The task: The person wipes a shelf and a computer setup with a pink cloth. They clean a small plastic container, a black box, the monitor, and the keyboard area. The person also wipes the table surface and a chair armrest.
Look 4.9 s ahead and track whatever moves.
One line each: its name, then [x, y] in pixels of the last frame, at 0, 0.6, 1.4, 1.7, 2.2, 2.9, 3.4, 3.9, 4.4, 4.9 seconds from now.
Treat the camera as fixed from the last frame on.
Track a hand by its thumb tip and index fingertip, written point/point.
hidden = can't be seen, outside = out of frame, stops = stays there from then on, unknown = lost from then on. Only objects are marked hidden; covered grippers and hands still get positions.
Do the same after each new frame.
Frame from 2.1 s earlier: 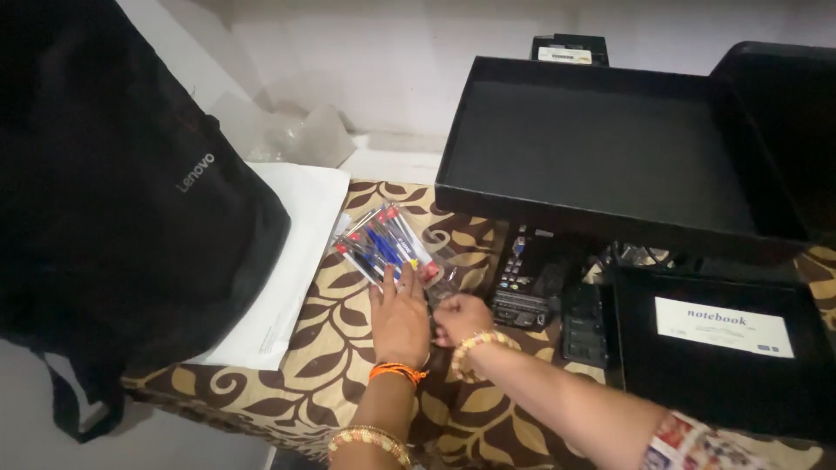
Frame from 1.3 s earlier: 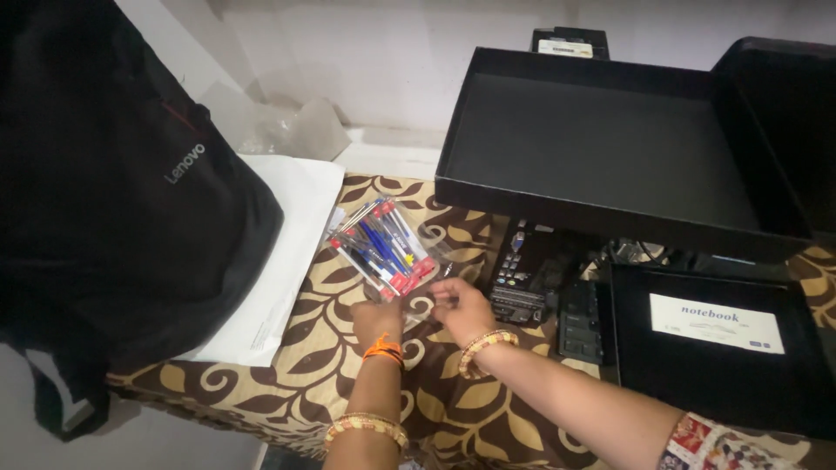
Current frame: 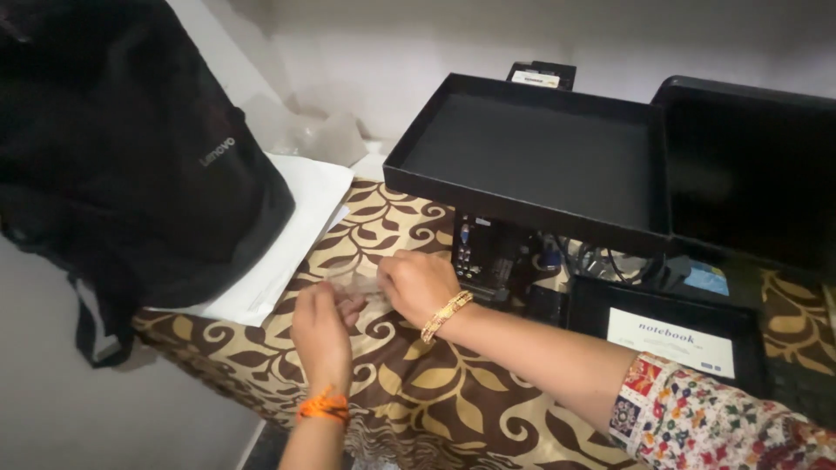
clear plastic bag of pens: [363, 283] [394, 332] [632, 375] [674, 365] [674, 364] [681, 381] [697, 390] [680, 391] [690, 386] [679, 394]
left hand: [322, 283]/[340, 285] [419, 360]/[383, 341] [614, 376]/[600, 337] [669, 372]/[658, 331] [641, 355]/[617, 325] [619, 397]/[600, 361] [649, 399]/[647, 355] [646, 384]/[630, 355] [645, 377]/[634, 335] [622, 402]/[613, 388]
right hand: [384, 281]/[387, 282] [386, 311]/[378, 303] [673, 347]/[691, 327] [702, 344]/[694, 307] [723, 337]/[705, 336] [722, 347]/[697, 323] [711, 439]/[675, 353] [709, 446]/[669, 371] [689, 420]/[669, 347] [649, 376]/[617, 347]

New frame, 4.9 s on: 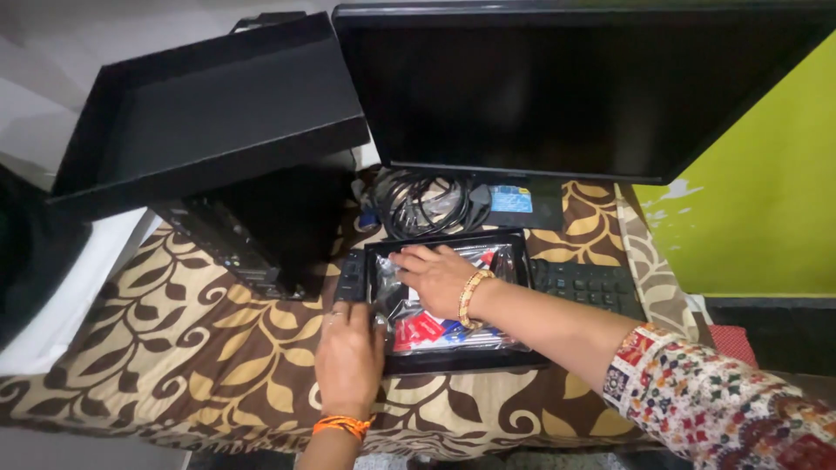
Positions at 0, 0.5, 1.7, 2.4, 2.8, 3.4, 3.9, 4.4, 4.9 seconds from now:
clear plastic bag of pens: [441, 303] [441, 306] [328, 364] [124, 319] [139, 293] [153, 290] [153, 288] [158, 283] [155, 278]
shallow black box with notebook label: [451, 303] [451, 303] [313, 383] [83, 323] [91, 293] [102, 290] [92, 291] stops
left hand: [379, 325]/[368, 316] [381, 330]/[385, 321] [244, 386]/[211, 338] [50, 344]/[25, 324] [85, 309]/[57, 271] [115, 311]/[113, 303] [111, 339]/[113, 296] [128, 324]/[130, 282] [126, 313]/[116, 283]
right hand: [426, 292]/[400, 273] [421, 296]/[394, 273] [390, 362]/[415, 321] [156, 324]/[198, 286] [180, 309]/[204, 253] [183, 333]/[181, 285] [192, 327]/[193, 283] [195, 315]/[189, 273] [179, 316]/[184, 271]

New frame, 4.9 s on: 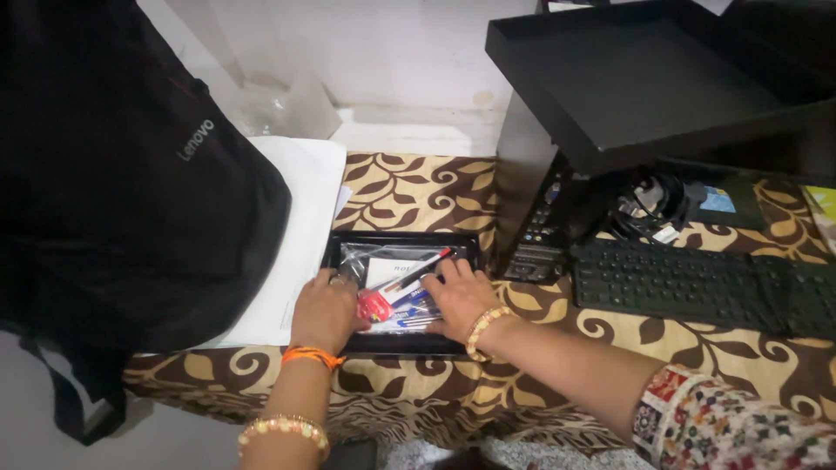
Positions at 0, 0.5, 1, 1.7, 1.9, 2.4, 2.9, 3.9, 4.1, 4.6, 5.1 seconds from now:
clear plastic bag of pens: [397, 291] [397, 319] [401, 323] [396, 314] [395, 313] [397, 312] [398, 304] hidden hidden hidden hidden
left hand: [369, 328]/[352, 296] [350, 313]/[343, 277] [361, 314]/[351, 285] [330, 333]/[332, 322] [331, 336]/[334, 324] [341, 330]/[340, 322] [345, 329]/[342, 307] [533, 319]/[528, 269] [685, 232]/[702, 170] [718, 18]/outside outside
right hand: [431, 333]/[427, 284] [429, 329]/[432, 279] [396, 300]/[381, 277] [377, 290]/[345, 277] [373, 289]/[346, 280] [354, 316]/[351, 282] [348, 316]/[344, 272] [554, 422]/[522, 299] [679, 334]/[636, 230] [744, 120]/outside outside

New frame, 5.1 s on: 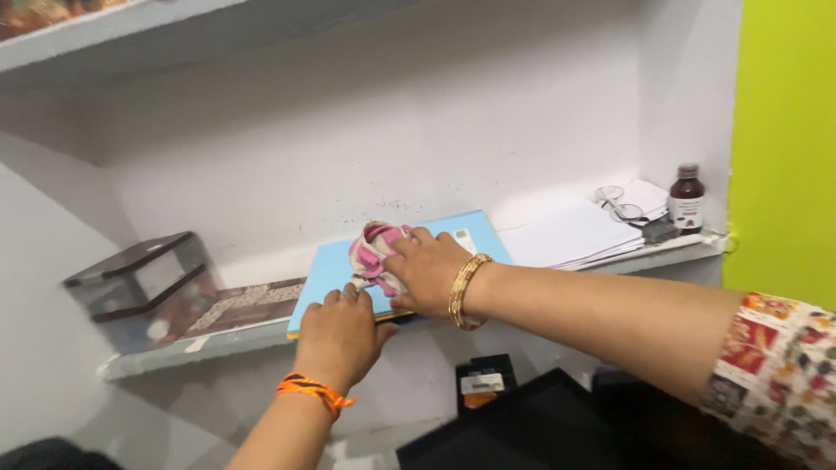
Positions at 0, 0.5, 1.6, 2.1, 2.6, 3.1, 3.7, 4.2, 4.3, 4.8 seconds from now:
pink and beige cloth: [380, 256] [347, 269] [208, 241] [185, 277] [108, 246] [117, 206] [118, 206] [123, 243] [180, 202] [172, 206]
left hand: [385, 324]/[359, 302] [387, 319]/[346, 287] [150, 293]/[95, 249] [110, 307]/[114, 256] [105, 305]/[99, 275] [122, 297]/[89, 280] [116, 299]/[81, 287] [110, 301]/[77, 285] [108, 300]/[71, 286] [77, 264]/[85, 273]
right hand: [395, 305]/[386, 260] [361, 293]/[357, 267] [218, 243]/[211, 224] [171, 291]/[176, 274] [123, 250]/[125, 249] [121, 243]/[105, 207] [116, 205]/[112, 184] [104, 239]/[127, 229] [145, 233]/[152, 212] [117, 249]/[105, 222]

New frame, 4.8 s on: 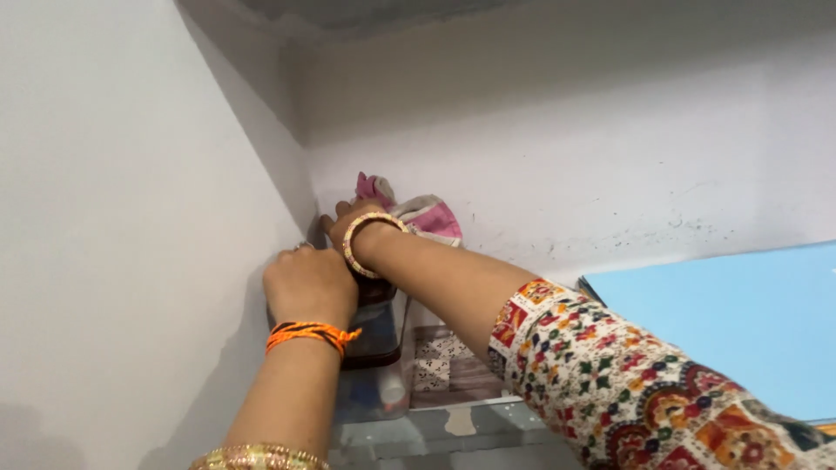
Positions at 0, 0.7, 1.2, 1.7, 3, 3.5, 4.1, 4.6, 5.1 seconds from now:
pink and beige cloth: [402, 213] [403, 212] [381, 254] [384, 267] [397, 315] [377, 386] [487, 345] [479, 369] [481, 358]
left hand: [330, 263]/[328, 276] [329, 264]/[328, 276] [316, 265]/[315, 271] [339, 300]/[327, 305] [372, 262]/[370, 274] [381, 265]/[369, 270] [433, 340]/[443, 320] [424, 340]/[437, 308] [420, 341]/[426, 323]
right hand: [343, 254]/[330, 224] [338, 252]/[328, 223] [346, 239]/[332, 198] [370, 256]/[375, 242] [357, 359]/[338, 342] [394, 410]/[376, 400] [455, 362]/[464, 346] [434, 364]/[436, 348] [466, 392]/[449, 362]

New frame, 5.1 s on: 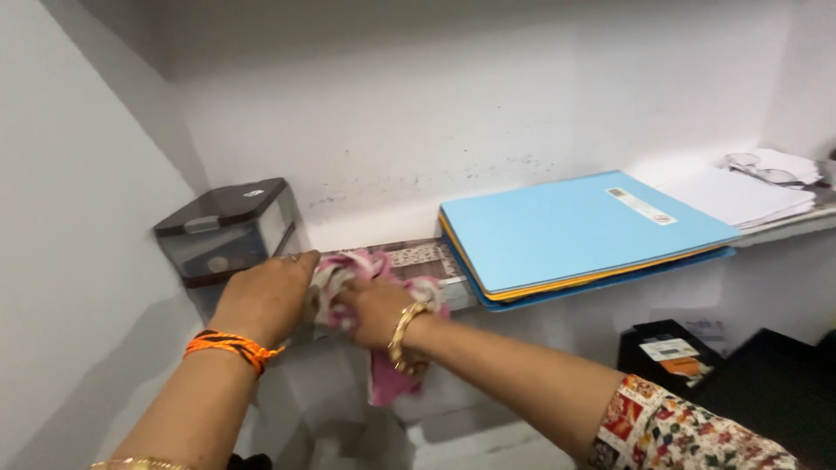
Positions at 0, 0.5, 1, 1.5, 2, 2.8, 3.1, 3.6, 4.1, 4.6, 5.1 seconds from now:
pink and beige cloth: [366, 298] [491, 187] [638, 189] [544, 196] [651, 290] [339, 228] [233, 247] [245, 235] [337, 285] [284, 393] [415, 407]
left hand: [297, 289]/[304, 269] [474, 276]/[459, 253] [585, 305]/[501, 262] [595, 308]/[513, 259] [574, 298]/[513, 246] [236, 266]/[221, 210] [200, 267]/[194, 243] [200, 267]/[197, 229] [204, 276]/[208, 218] [235, 286]/[212, 219] [373, 317]/[361, 307]
right hand: [351, 332]/[334, 305] [491, 187]/[486, 162] [610, 210]/[610, 198] [553, 218]/[533, 197] [705, 306]/[656, 296] [357, 171]/[336, 157] [187, 206]/[186, 193] [237, 187]/[247, 181] [312, 278]/[319, 261] [269, 353]/[242, 337] [425, 346]/[406, 308]

